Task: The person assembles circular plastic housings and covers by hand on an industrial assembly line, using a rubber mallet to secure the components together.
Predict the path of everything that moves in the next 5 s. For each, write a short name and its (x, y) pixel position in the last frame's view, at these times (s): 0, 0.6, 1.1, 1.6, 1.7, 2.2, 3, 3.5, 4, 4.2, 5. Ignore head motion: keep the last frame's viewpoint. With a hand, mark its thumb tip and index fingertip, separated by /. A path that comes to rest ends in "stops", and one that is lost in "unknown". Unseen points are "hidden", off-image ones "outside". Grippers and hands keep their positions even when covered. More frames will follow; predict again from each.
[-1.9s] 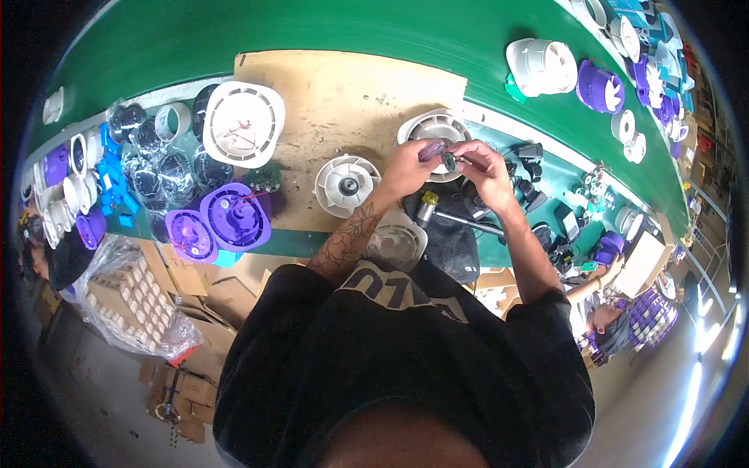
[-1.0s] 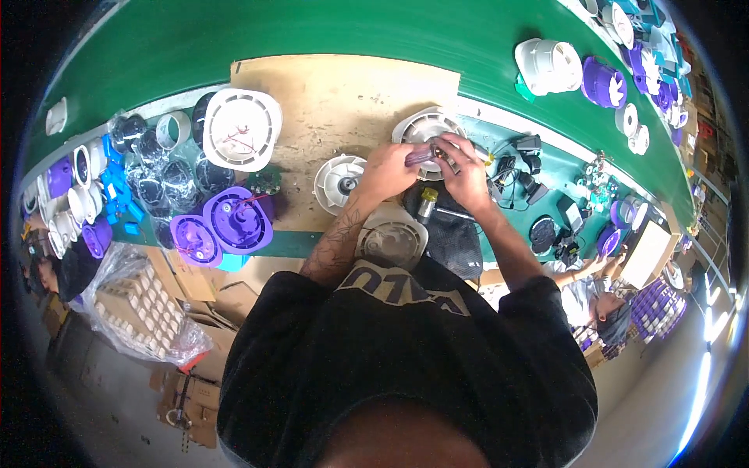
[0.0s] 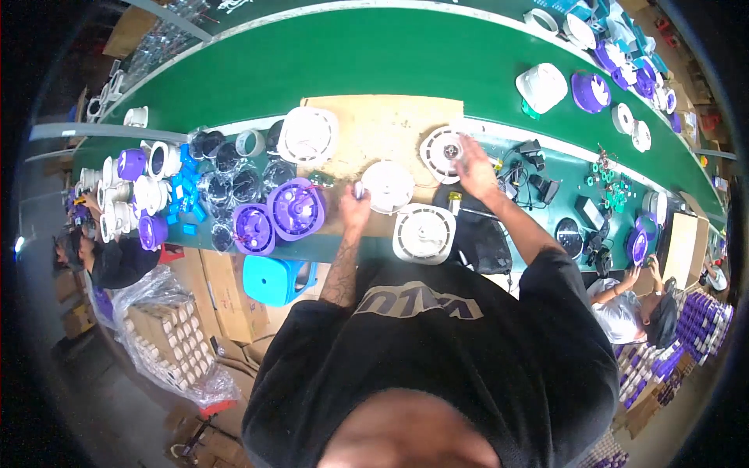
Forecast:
purple-handled screwdriver: (358, 191) (367, 187) (374, 137) (405, 88) (501, 73) (599, 93) (346, 289) (323, 296) (506, 108) (559, 102) (526, 128)
white square motor housing: (446, 153) (437, 151) (459, 101) (571, 92) stops
white fan rotor in round shroud: (385, 187) (386, 189) (408, 133) (539, 96) stops
purple square housing: (589, 94) (589, 94) (589, 94) (589, 94) (589, 94) (603, 106) (388, 160) (369, 194) stops
white housing with circuit board: (538, 89) (538, 89) (538, 89) (538, 89) (538, 89) (538, 89) (538, 89) (538, 89) (538, 89) (538, 89) (553, 138)
white plastic ring: (550, 83) (550, 83) (550, 83) (550, 83) (550, 83) (550, 83) (550, 83) (550, 83) (550, 83) (550, 83) (539, 139)
white fan impeller: (551, 81) (551, 81) (551, 81) (551, 81) (551, 81) (551, 81) (551, 81) (551, 81) (551, 81) (551, 81) (540, 139)
left hand: (367, 192)/(358, 189) (375, 194)/(369, 191) (388, 141)/(385, 142) (426, 81)/(420, 82) (514, 79)/(506, 74) (605, 97)/(604, 95) (358, 283)/(354, 260) (336, 292)/(337, 271) (513, 128)/(514, 103) (569, 107)/(564, 95) (543, 138)/(542, 128)
right hand: (455, 160)/(461, 136) (441, 144)/(464, 129) (475, 92)/(467, 95) (609, 97)/(602, 95) (634, 117)/(626, 118) (630, 108)/(621, 106) (405, 178)/(377, 145) (410, 200)/(394, 184) (630, 136)/(619, 137) (611, 117)/(600, 120) (586, 148)/(571, 126)

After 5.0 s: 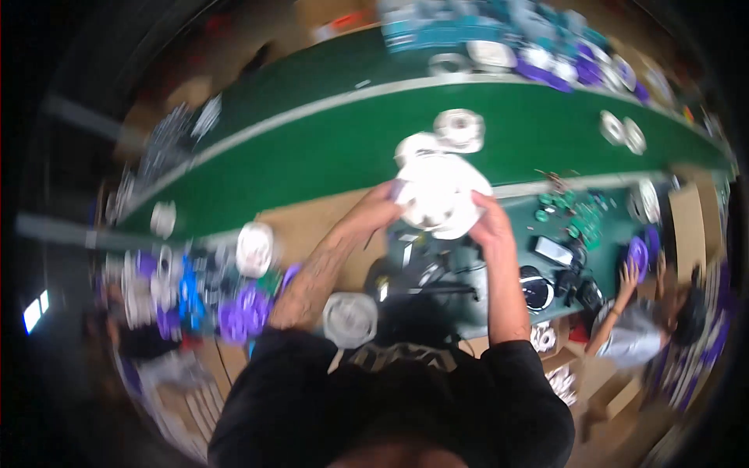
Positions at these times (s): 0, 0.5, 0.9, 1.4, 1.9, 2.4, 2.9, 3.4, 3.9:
purple-handled screwdriver: (389, 204) (247, 369) (260, 346) (298, 227) (319, 230) (323, 229) (327, 230) (327, 229) (333, 228)
yellow and black rubber mallet: (400, 288) (400, 288) (400, 288) (407, 287) (403, 295) (345, 242) (319, 244) (318, 221) (335, 247)
white housing with circuit board: (445, 195) (326, 228) (325, 237) stops
left hand: (407, 207)/(413, 195) (251, 363)/(250, 363) (252, 337)/(256, 330) (308, 231)/(301, 222) (326, 236)/(323, 227) (330, 235)/(325, 226) (330, 234)/(325, 227) stops
right hand: (470, 193)/(458, 174) (329, 253)/(311, 223) (376, 257)/(376, 236) (441, 297)/(448, 277) (423, 308)/(439, 319) (371, 294)/(389, 289) (348, 283)/(363, 275) (343, 282)/(359, 276) (355, 288)/(369, 282)

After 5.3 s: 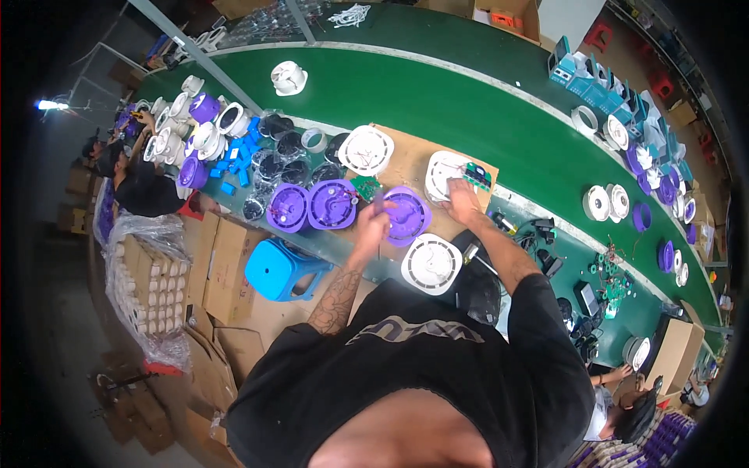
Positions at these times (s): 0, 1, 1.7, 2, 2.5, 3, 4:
purple-handled screwdriver: (378, 213) (490, 171) (512, 167) (526, 168) (514, 164) (517, 173) (439, 147)
white housing with circuit board: (449, 177) (540, 172) (582, 177) (581, 183) (570, 187) (599, 209) (599, 209)
white plastic ring: hidden (533, 176) (555, 187) (567, 177) (552, 176) (563, 179) (569, 183)
white fan impeller: hidden hidden (567, 189) (577, 175) (565, 174) (578, 179) (526, 138)
left hand: (385, 217)/(391, 206) (511, 170)/(504, 169) (520, 170)/(521, 172) (534, 165)/(535, 167) (523, 162)/(525, 165) (528, 163)/(526, 167) (449, 143)/(444, 146)
right hand: (445, 205)/(449, 179) (540, 171)/(545, 176) (575, 171)/(569, 182) (595, 179)/(582, 177) (581, 190)/(580, 192) (532, 186)/(546, 167) (510, 138)/(499, 136)

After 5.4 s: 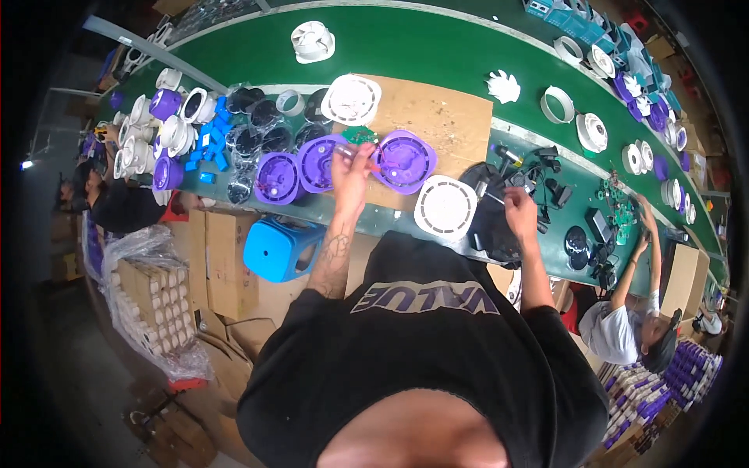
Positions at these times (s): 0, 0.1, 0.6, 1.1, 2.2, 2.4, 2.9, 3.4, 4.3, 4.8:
purple-handled screwdriver: (353, 156) (359, 143) (387, 143) (391, 160) (408, 155) (410, 156) (389, 145) (348, 190) (411, 153) (396, 141)
yellow and black rubber mallet: (491, 197) (494, 197) (496, 198) (504, 183) (472, 149) (436, 167) (490, 154) (495, 173) stops
purple square housing: (404, 161) (404, 161) (404, 161) (404, 161) (404, 161) (404, 161) (404, 161) (402, 160) (430, 133) (507, 75)
purple plastic ring: hidden hidden hidden hidden hidden hidden hidden hidden (405, 160) (470, 47)
white fan impeller: hidden hidden hidden hidden hidden hidden hidden hidden (421, 156) (421, 129)
left hand: (362, 149)/(361, 146) (376, 139)/(372, 137) (396, 148)/(393, 141) (407, 157)/(401, 156) (414, 147)/(407, 161) (421, 150)/(419, 155) (402, 134)/(399, 152) (356, 175)/(363, 181) (412, 157)/(415, 148) (404, 144)/(403, 138)
right hand: (509, 201)/(508, 193) (521, 209)/(526, 196) (516, 227)/(520, 222) (510, 218)/(516, 221) (483, 206)/(482, 191) (471, 215)/(469, 202) (507, 199)/(511, 189) (398, 189)/(404, 161) (427, 118)/(445, 129) (504, 54)/(516, 74)

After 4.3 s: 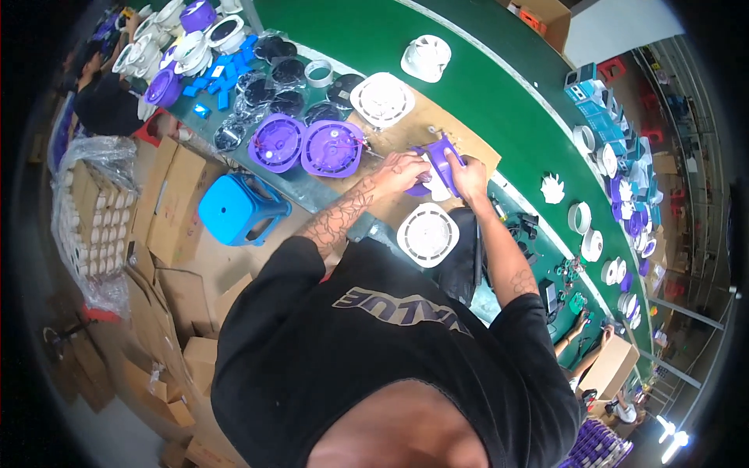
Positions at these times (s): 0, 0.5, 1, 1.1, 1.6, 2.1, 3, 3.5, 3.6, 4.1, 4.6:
purple-handled screwdriver: (419, 175) (410, 158) (467, 123) (470, 124) (375, 205) (387, 168) (427, 167) (446, 175) stops
yellow and black rubber mallet: (480, 240) (480, 240) (480, 240) (480, 240) (480, 240) (480, 240) (480, 240) (489, 217) (498, 211) (504, 189) (503, 208)
purple square housing: (445, 165) (534, 141) (563, 171) (570, 172) (591, 215) stops
purple plastic ring: (418, 181) (535, 106) (584, 181) stops
white fan impeller: (437, 185) (504, 155) (563, 118) (559, 125) (563, 180) stops
white square vented housing: (427, 234) (427, 234) (427, 234) (427, 234) (422, 238) (433, 180) stops
left hand: (418, 179)/(425, 172) (416, 164)/(417, 158) (474, 123)/(471, 120) (475, 126)/(471, 123) (391, 206)/(384, 212) (404, 160)/(400, 162) (434, 173)/(438, 168) (458, 183)/(453, 183) (460, 182)/(450, 186) (453, 182)/(441, 187) (452, 182)/(447, 185)
right hand: (448, 151)/(457, 166) (536, 124)/(535, 144) (528, 171)/(544, 176) (523, 176)/(542, 175) (444, 239)/(443, 236) (469, 214)/(473, 209) (499, 257)/(499, 257) (488, 251)/(490, 257) (493, 248)/(494, 260) (495, 238)/(493, 251) (485, 246)/(483, 251)

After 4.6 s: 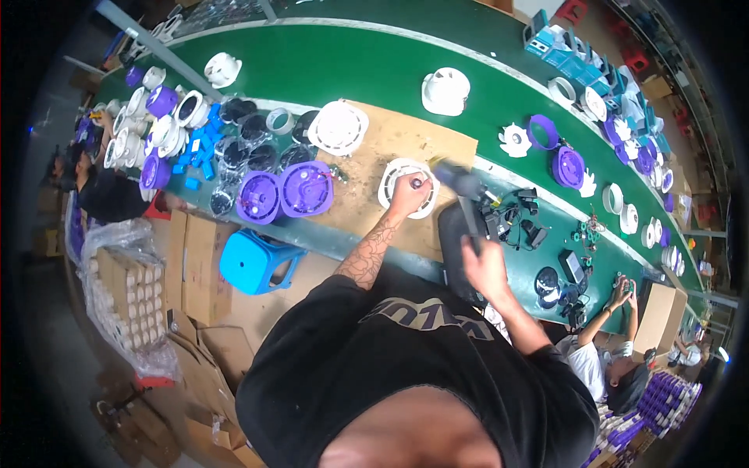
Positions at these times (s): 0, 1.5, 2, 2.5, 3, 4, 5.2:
purple-handled screwdriver: (417, 184) (383, 203) (400, 200) (364, 215) (391, 215) (365, 158) (325, 239)
white square vented housing: (408, 188) (415, 186) (428, 192) (449, 178) (423, 201) (441, 135) (475, 98)
white plastic ring: hidden (399, 198) (410, 199) (384, 216) (346, 209) (346, 209) (338, 224)
white fan impeller: hidden hidden hidden (432, 188) (408, 215) (386, 138) (438, 90)
left hand: (428, 184)/(424, 189) (393, 203)/(386, 184) (421, 217)/(407, 176) (379, 221)/(376, 196) (380, 219)/(392, 207) (374, 155)/(369, 165) (338, 233)/(322, 236)
right hand: (465, 241)/(466, 246) (409, 199)/(424, 183) (430, 184)/(436, 189) (448, 174)/(456, 180) (416, 199)/(429, 203) (469, 127)/(450, 127) (526, 128)/(531, 141)

